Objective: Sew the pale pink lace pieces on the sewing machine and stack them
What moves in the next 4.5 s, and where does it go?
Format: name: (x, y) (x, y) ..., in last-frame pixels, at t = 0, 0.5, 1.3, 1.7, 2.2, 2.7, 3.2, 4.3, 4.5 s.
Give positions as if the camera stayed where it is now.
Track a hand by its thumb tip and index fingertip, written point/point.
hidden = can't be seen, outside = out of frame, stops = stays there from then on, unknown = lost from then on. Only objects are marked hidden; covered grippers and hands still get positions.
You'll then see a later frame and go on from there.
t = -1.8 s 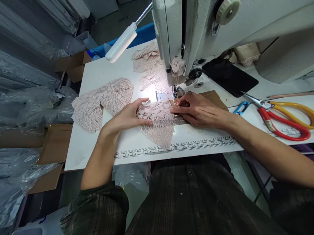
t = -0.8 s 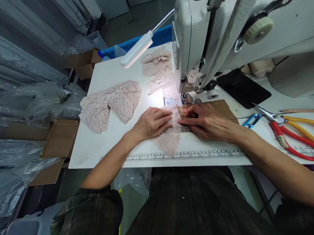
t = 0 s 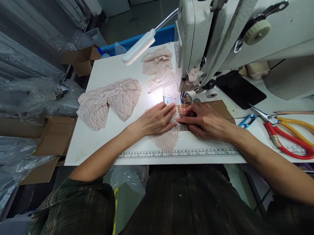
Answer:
pale pink lace piece: (166, 131) (169, 124) (171, 123) (171, 124) (171, 123) (172, 118) (172, 112) (169, 110) (170, 109)
left hand: (175, 125)/(177, 113) (180, 117)/(179, 105) (181, 116)/(180, 105) (181, 116)/(180, 103) (180, 118)/(180, 113) (180, 114)/(181, 104) (176, 97)/(173, 92) (174, 123)/(170, 126) (174, 121)/(171, 123)
right hand: (188, 124)/(177, 123) (190, 119)/(181, 116) (190, 118)/(181, 115) (190, 118)/(181, 115) (190, 118)/(181, 113) (188, 113)/(182, 108) (187, 113)/(181, 109) (186, 134)/(184, 123) (181, 130)/(182, 126)

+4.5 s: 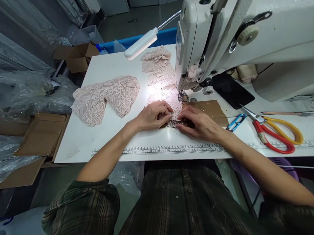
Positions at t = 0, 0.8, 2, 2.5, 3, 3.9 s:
pale pink lace piece: (168, 106) (166, 105) (166, 105) (165, 105) (165, 102) (164, 100)
left hand: (172, 118)/(168, 120) (174, 120)/(175, 119) (175, 125)/(173, 127) (175, 126)/(175, 127) (176, 126)/(176, 126) (176, 123)/(180, 115)
right hand: (178, 127)/(179, 123) (190, 112)/(180, 111) (189, 113)/(178, 112) (188, 115)/(178, 114) (188, 114)/(177, 112) (186, 112)/(177, 107)

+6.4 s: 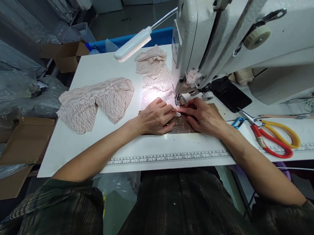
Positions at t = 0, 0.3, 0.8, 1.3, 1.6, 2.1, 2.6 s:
pale pink lace piece: (159, 98) (158, 96) (158, 95) (157, 93) (157, 92) stops
left hand: (174, 122)/(173, 117) (174, 121)/(174, 114) (173, 120)/(174, 113) (174, 121)/(174, 110) (174, 121)/(175, 107) stops
right hand: (186, 115)/(176, 110) (186, 116)/(176, 110) (185, 116)/(176, 111) (183, 114)/(175, 108) (187, 111)/(180, 107) (188, 99)/(188, 107) (192, 107)/(187, 103)

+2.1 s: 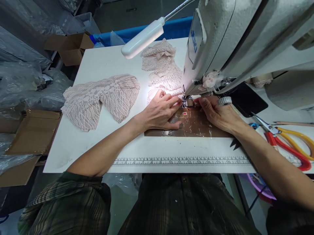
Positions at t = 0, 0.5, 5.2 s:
pale pink lace piece: (164, 90) (165, 90) (154, 107)
left hand: (181, 122)/(183, 108) (181, 121)/(182, 107) (140, 103)/(135, 110)
right hand: (198, 102)/(196, 109) (201, 109)/(195, 105) (219, 82)/(216, 81)

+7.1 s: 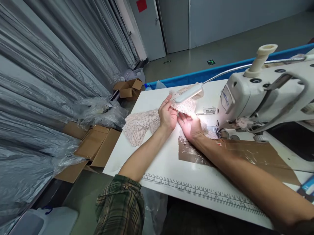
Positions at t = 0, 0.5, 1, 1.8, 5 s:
pale pink lace piece: (186, 110) (187, 107) (187, 108) (187, 108) (201, 117)
left hand: (171, 102)/(171, 94) (168, 104)/(171, 100) (168, 106)/(170, 101) (173, 107)/(172, 98) (166, 125)/(168, 127)

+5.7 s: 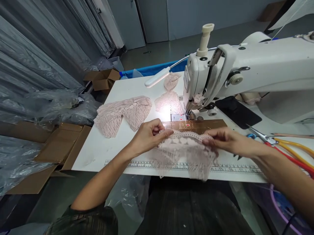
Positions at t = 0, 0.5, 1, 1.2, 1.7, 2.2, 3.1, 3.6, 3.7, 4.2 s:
pale pink lace piece: (184, 151) (185, 139) (188, 138) (189, 138) (175, 141) (174, 140) stops
left hand: (174, 136)/(164, 140) (176, 108)/(177, 110) (180, 131)/(179, 128) (181, 143)/(182, 133) (176, 134)/(173, 122) (174, 135)/(172, 122) (174, 137)/(170, 117) (172, 133)/(170, 119) stops
right hand: (203, 149)/(205, 157) (198, 122)/(198, 124) unknown

